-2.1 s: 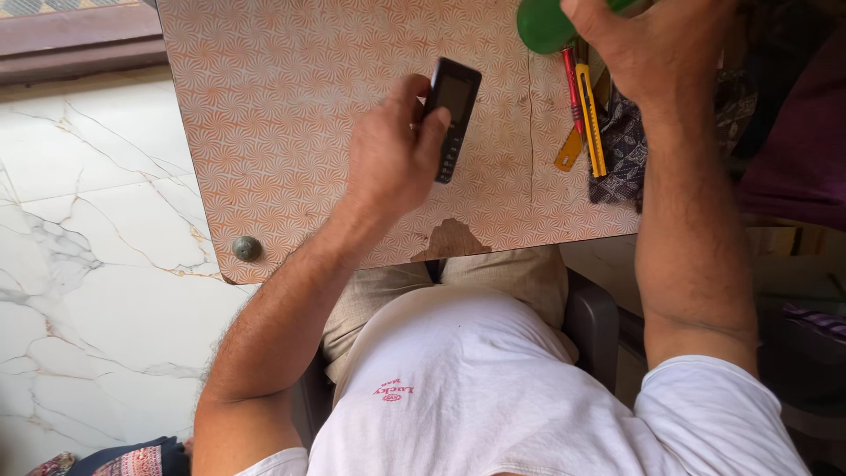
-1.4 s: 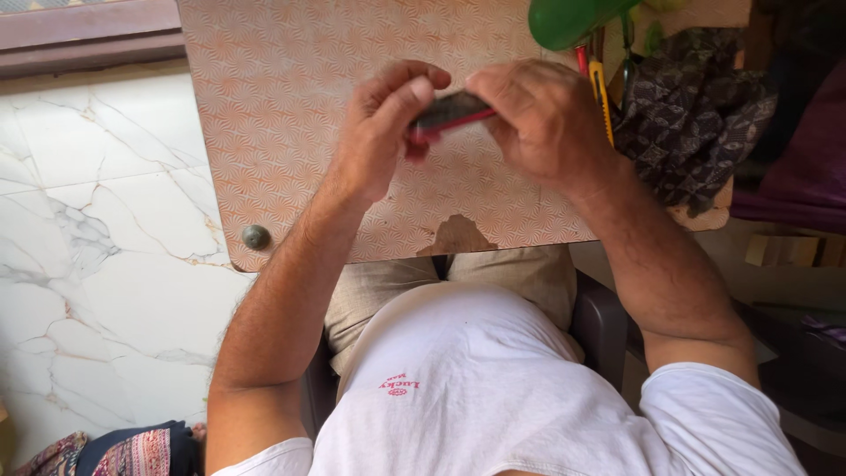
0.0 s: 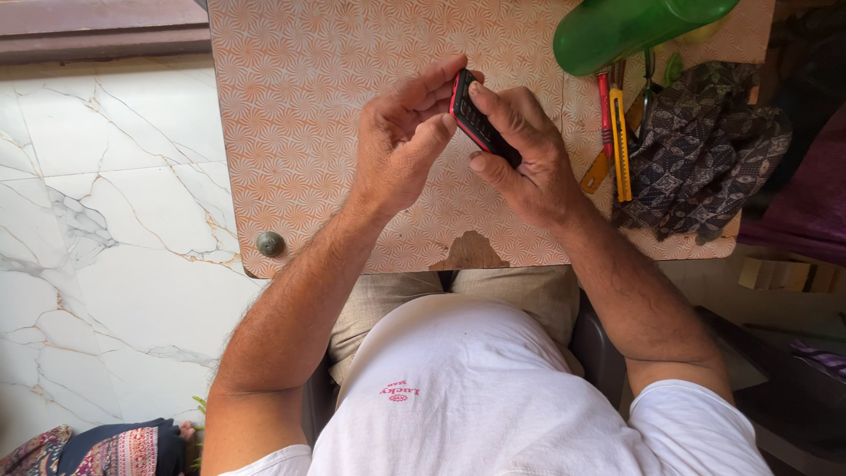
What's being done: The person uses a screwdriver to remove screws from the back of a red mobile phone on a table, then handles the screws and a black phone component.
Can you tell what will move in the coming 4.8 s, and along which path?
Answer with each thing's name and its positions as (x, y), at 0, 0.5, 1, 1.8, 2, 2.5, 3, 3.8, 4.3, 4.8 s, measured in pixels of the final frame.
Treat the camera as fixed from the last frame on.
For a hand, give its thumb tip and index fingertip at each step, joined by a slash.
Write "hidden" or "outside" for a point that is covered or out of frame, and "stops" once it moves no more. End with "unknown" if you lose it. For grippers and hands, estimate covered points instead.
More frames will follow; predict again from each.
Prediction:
red mobile phone: (482, 119) (481, 120) (476, 122) (484, 111) (484, 111) (481, 107) (513, 79) (480, 107) (483, 108) (487, 111)
black phone back cover: hidden hidden hidden hidden hidden (458, 84) (470, 126) (424, 135) (445, 135) (448, 148)
left hand: (453, 120)/(459, 62) (454, 114)/(467, 52) (437, 119)/(471, 51) (475, 97)/(466, 45) (474, 98)/(465, 48) (470, 100)/(459, 51) (424, 95)/(434, 48) (381, 63)/(397, 40) (395, 75)/(406, 57) (407, 68)/(404, 36)
right hand: (472, 170)/(473, 94) (472, 172)/(474, 95) (476, 170)/(478, 97) (484, 152)/(486, 83) (484, 154)/(486, 86) (478, 149)/(485, 82) (524, 117)/(523, 62) (534, 137)/(484, 88) (540, 112)/(484, 85) (535, 123)/(491, 92)

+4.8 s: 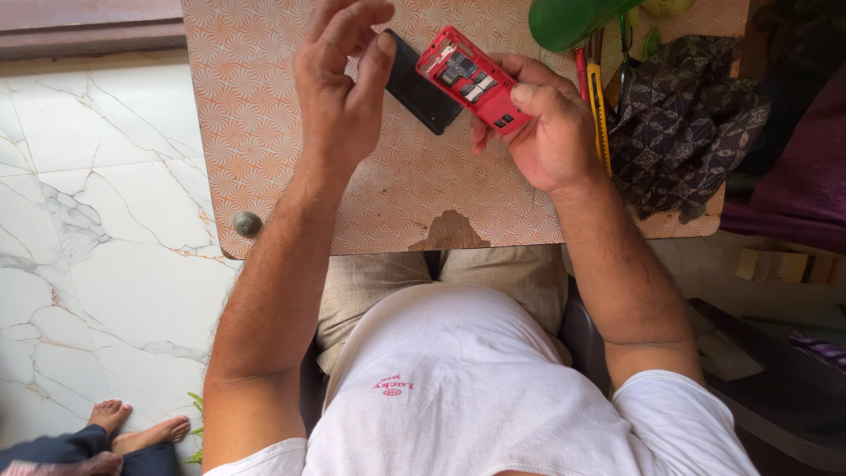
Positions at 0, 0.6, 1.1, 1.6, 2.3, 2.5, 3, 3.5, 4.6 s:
red mobile phone: (476, 83) (423, 78) (382, 80) (416, 104) (424, 125) (425, 125) (431, 125) (436, 140) (441, 144)
black phone back cover: (418, 83) (418, 83) (445, 65) (447, 55) stops
red precision screwdriver: (582, 73) (582, 73) (582, 73) (582, 73) (572, 85) (570, 89) (551, 104) (521, 110) (521, 110)
red and black eyeglasses: (625, 62) (625, 62) (625, 62) (625, 62) (625, 62) (625, 62) (625, 62) (615, 64) (528, 158)
left hand: (391, 38)/(388, 3) (391, 80)/(393, 63) (390, 120)/(387, 72) (391, 96)/(427, 79) (334, 96)/(441, 104) (334, 96)/(442, 103) (352, 91)/(449, 102) (434, 143)/(442, 138) (483, 192)/(471, 161)
right hand: (523, 94)/(480, 64) (500, 79)/(488, 71) (455, 105)/(473, 53) (591, 111)/(596, 98) (572, 108)/(588, 78) (575, 107)/(586, 83) (556, 117)/(564, 117) (594, 109)/(591, 96) (592, 118)/(589, 124)

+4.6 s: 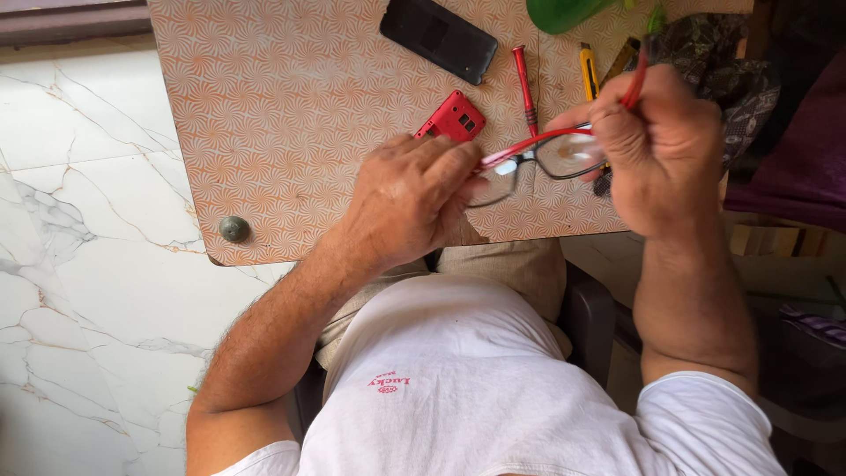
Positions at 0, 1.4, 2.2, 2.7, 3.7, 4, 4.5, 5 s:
red mobile phone: (443, 130) (443, 130) (436, 148) (434, 154) (412, 166) (418, 172) (419, 187) (419, 187)
red precision screwdriver: (526, 95) (526, 95) (536, 94) (572, 88) (567, 122) (567, 124) (539, 123) (603, 30)
left hand: (485, 186)/(472, 154) (408, 440)/(380, 393) (432, 182)/(415, 106) (433, 180)/(421, 111) (439, 170)/(435, 120) (447, 174)/(442, 121) (382, 311)/(368, 283) (272, 333)/(227, 326)
right hand: (603, 111)/(599, 115) (669, 383)/(707, 387) (543, 113)/(541, 74) (557, 110)/(590, 81) (520, 154)/(580, 120) (521, 157)/(578, 125) (497, 193)/(534, 159) (531, 141)/(574, 112)

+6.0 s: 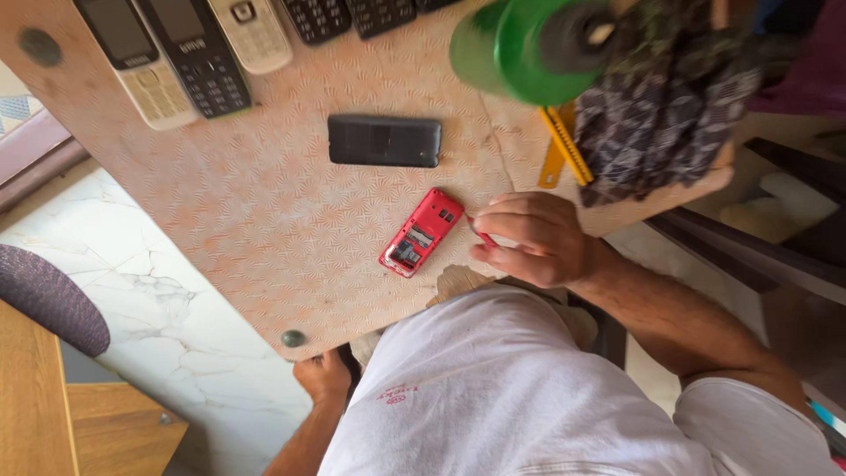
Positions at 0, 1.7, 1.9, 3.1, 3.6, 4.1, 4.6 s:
red mobile phone: (422, 233) (422, 233) (422, 233) (441, 235) (436, 237) (447, 235) (438, 235)
red precision screwdriver: (485, 238) (495, 299) (497, 298) (479, 303) (482, 304) (521, 288) (534, 281)
right hand: (466, 252)/(491, 252) (486, 302)/(503, 320) (483, 299)/(505, 320) (472, 305)/(494, 311) (477, 308)/(498, 311) (534, 288)/(560, 277) (554, 284)/(581, 268)

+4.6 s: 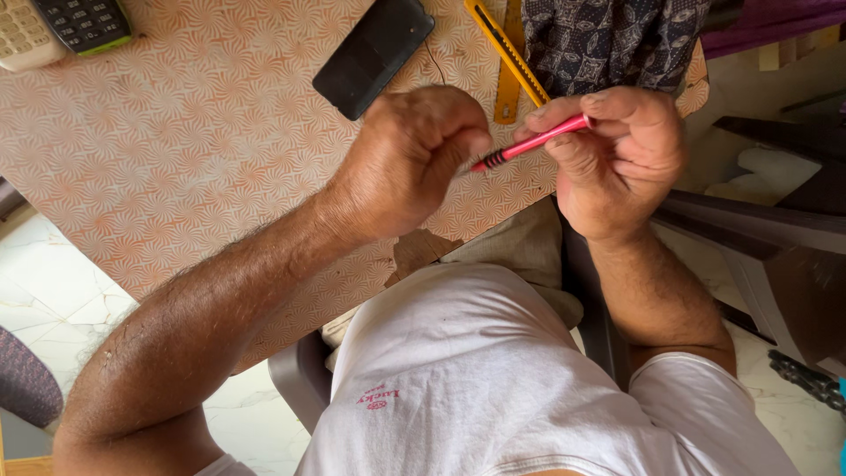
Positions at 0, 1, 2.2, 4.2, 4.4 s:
red mobile phone: (396, 174) (404, 170) (383, 173) (367, 182) (380, 177)
red precision screwdriver: (529, 144) (592, 153) (474, 151) (446, 155) (445, 156)
left hand: (485, 143)/(477, 143) (407, 141)/(394, 137) (386, 226)/(367, 167) unknown
right hand: (558, 142)/(596, 104) (632, 156)/(646, 118) (473, 166)/(508, 146) (447, 180)/(473, 162) (449, 170)/(469, 156)

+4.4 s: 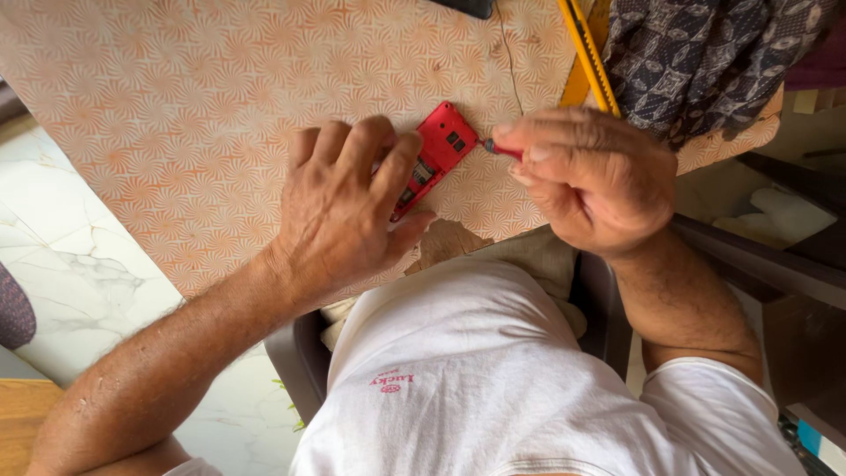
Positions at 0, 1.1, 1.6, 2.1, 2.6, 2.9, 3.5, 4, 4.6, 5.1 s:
red precision screwdriver: (508, 151) (503, 160) (498, 161) (497, 158) (497, 156) (500, 154) (490, 154) (493, 153) stops
left hand: (429, 212)/(417, 131) (401, 206)/(394, 144) stops
right hand: (506, 167)/(537, 157) (506, 180)/(531, 167) (504, 175)/(531, 166) (503, 175)/(524, 168) (508, 170)/(523, 168) (510, 164)/(524, 166) (507, 168)/(512, 167) (510, 173)/(510, 165) (515, 166)/(518, 164) (517, 166)/(527, 161)

